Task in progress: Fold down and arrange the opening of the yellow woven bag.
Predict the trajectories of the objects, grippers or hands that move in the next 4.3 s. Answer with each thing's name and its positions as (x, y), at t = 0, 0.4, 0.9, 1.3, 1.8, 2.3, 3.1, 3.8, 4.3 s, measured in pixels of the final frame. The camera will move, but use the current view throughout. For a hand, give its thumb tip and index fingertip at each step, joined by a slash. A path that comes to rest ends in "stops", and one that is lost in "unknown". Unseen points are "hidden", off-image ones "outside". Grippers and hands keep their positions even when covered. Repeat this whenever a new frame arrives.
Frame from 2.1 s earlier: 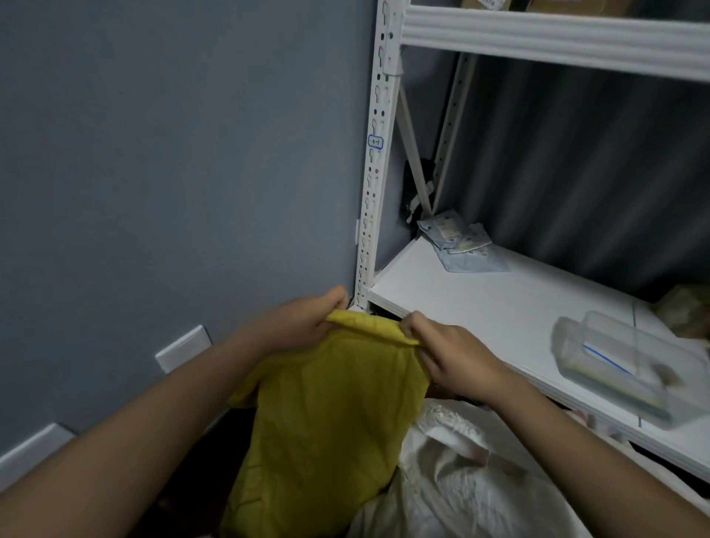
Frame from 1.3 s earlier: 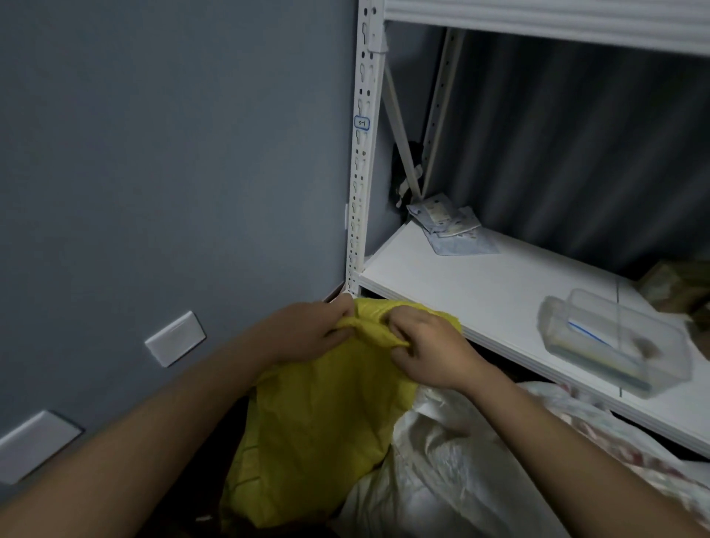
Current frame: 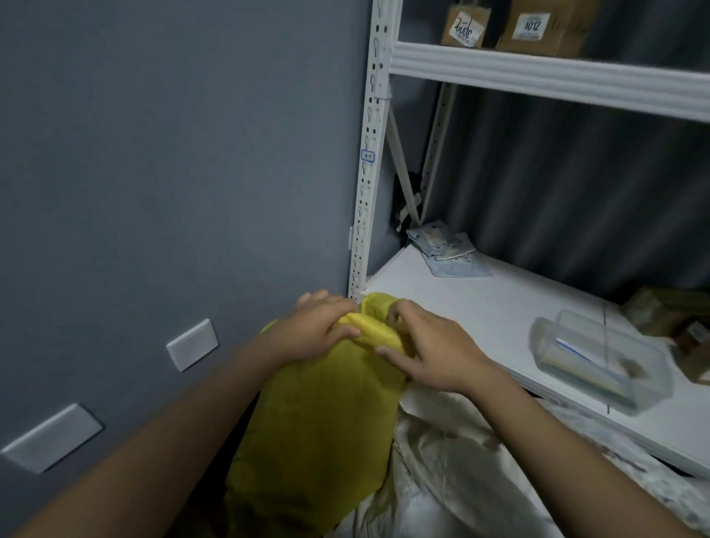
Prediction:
yellow woven bag: (319, 427) (321, 432) (336, 431) (334, 445) (337, 457) (333, 460) (342, 465) (342, 457) (328, 457)
left hand: (363, 323)/(359, 316) (362, 358)/(354, 355) (331, 357)/(324, 360) (315, 356)/(314, 376) (319, 416)/(324, 393) (288, 443)/(288, 417) (285, 395)/(282, 391) (329, 364)/(333, 371) (319, 346)/(326, 364)
right hand: (378, 346)/(382, 322) (375, 361)/(371, 347) (360, 408)/(347, 370) (343, 400)/(344, 392) (353, 384)/(302, 370) (370, 427)/(355, 399) (361, 362)/(354, 361) (342, 396)/(339, 365) (357, 401)/(357, 367)

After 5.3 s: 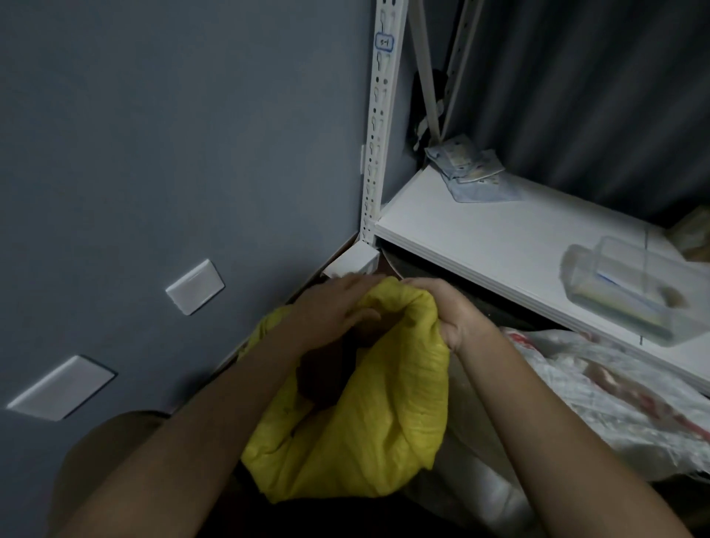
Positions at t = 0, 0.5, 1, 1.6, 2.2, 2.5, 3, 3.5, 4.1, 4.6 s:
yellow woven bag: (355, 399) (357, 380) (357, 375) (362, 374) (359, 371) (359, 362) (349, 359) (351, 358) (335, 349) (335, 356)
left hand: (378, 308)/(381, 276) (378, 267)/(361, 262) (396, 274)/(395, 271) (432, 256)/(408, 251) (406, 286)/(391, 243) (404, 294)/(395, 251) (411, 297)/(395, 261) (400, 308)/(396, 269) (415, 336)/(398, 316) (417, 342)/(420, 351)
right hand: (398, 285)/(395, 288) (403, 269)/(400, 267) (412, 304)/(403, 287) (410, 304)/(403, 290) (419, 304)/(413, 285) (417, 297)/(423, 294) (414, 283)/(425, 283) (413, 304)/(405, 292) (411, 330)/(400, 331) (415, 312)/(412, 324)

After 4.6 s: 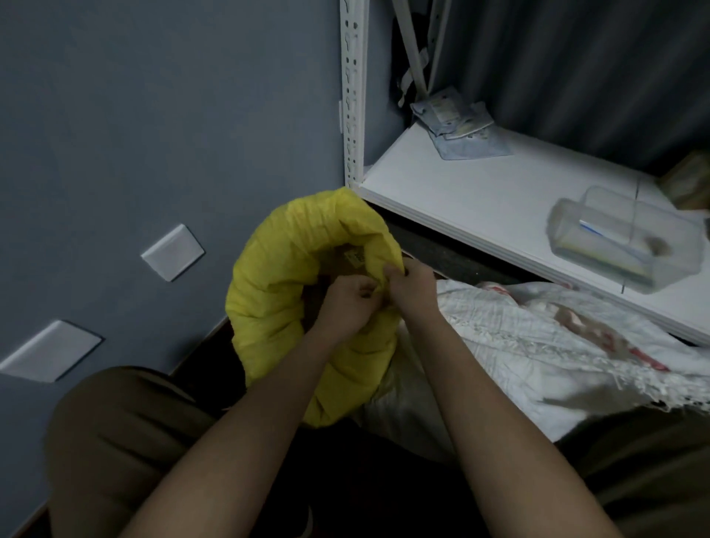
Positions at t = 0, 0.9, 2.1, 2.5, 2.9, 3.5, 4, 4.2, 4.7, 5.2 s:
yellow woven bag: (308, 311) (334, 327) (331, 338) (336, 347) (340, 358) (331, 361) (333, 366) (339, 367) (331, 363) (310, 318)
left hand: (387, 293)/(390, 302) (351, 252)/(347, 223) (344, 209)/(336, 229) (361, 223)/(356, 242) (324, 285)/(317, 278) (319, 290)/(310, 247) (296, 254)/(304, 261) (321, 272)/(314, 266) (336, 261)/(338, 253) (366, 246)/(354, 248)
right hand: (387, 265)/(386, 277) (430, 266)/(411, 234) (405, 240)/(401, 239) (360, 259)/(360, 244) (375, 244)/(387, 260) (326, 249)/(320, 258) (331, 259)/(327, 262) (326, 251)/(327, 263) (347, 240)/(341, 265) (358, 224)/(358, 217)

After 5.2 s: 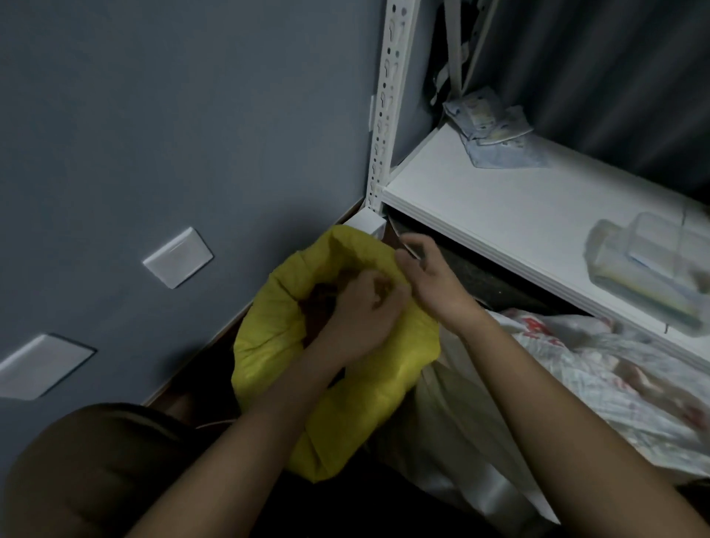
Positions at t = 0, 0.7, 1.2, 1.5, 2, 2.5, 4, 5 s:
yellow woven bag: (333, 355) (334, 352) (340, 354) (343, 352) (330, 336) (350, 357) (336, 346) (334, 343)
left hand: (407, 280)/(388, 275) (423, 328)/(402, 271) (415, 317)/(426, 324) (397, 325)/(414, 306) (415, 353)/(409, 362) (312, 374)/(245, 376) (286, 334)/(242, 365) (306, 341)/(249, 326)
right hand: (396, 250)/(395, 240) (413, 293)/(411, 309) (427, 332)/(407, 341) (400, 334)/(398, 317) (409, 340)/(393, 347) (409, 339)/(402, 337) (336, 358)/(309, 324) (357, 432)/(349, 424)

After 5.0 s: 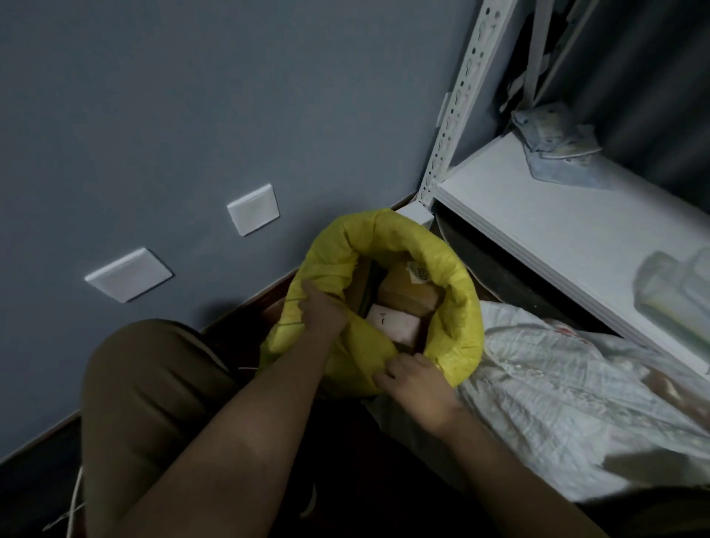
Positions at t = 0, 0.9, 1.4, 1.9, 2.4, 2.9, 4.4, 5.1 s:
yellow woven bag: (377, 308) (373, 313) (373, 328) (376, 329) (382, 336) (384, 339) (367, 290) (367, 280)
left hand: (351, 302)/(303, 280) (336, 289)/(319, 261) (314, 308)/(298, 271) (328, 269)/(327, 260) (344, 241)/(344, 263) (355, 252)/(356, 255) (436, 235)/(426, 240) (431, 267)/(440, 251)
right hand: (385, 389)/(381, 378) (344, 368)/(341, 355) (346, 272)/(341, 258) (359, 263)/(348, 236) (376, 249)/(371, 241) (396, 271)/(400, 254) (453, 249)/(437, 255) (446, 280)/(443, 269)

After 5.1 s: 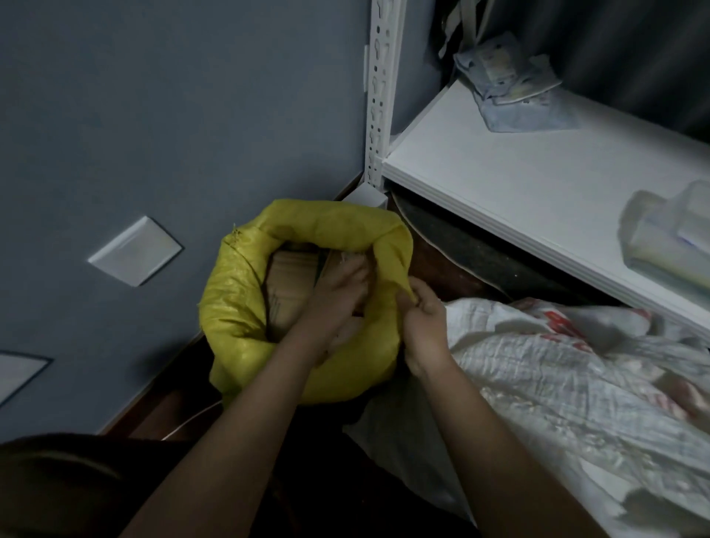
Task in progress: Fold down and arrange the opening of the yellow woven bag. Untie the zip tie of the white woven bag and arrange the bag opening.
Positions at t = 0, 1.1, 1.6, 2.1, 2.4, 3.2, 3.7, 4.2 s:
yellow woven bag: (308, 305) (317, 305) (328, 306) (327, 305) (329, 306) (298, 310) stops
white woven bag with red print: (544, 405) (544, 405) (544, 405) (544, 405) (544, 405) (511, 428) (557, 432) (549, 445)
left hand: (376, 283)/(384, 260) (230, 321)/(210, 315) (272, 289)/(247, 251) (250, 275)/(242, 232) (254, 322)/(219, 272) (488, 385)/(482, 313) (632, 476)/(614, 383) outside/(635, 470)
right hand: (400, 291)/(394, 277) (394, 317)/(397, 298) (354, 263)/(343, 237) (356, 229)/(363, 187) (352, 322)/(356, 258) (571, 467)/(604, 416) outside/(662, 448) outside

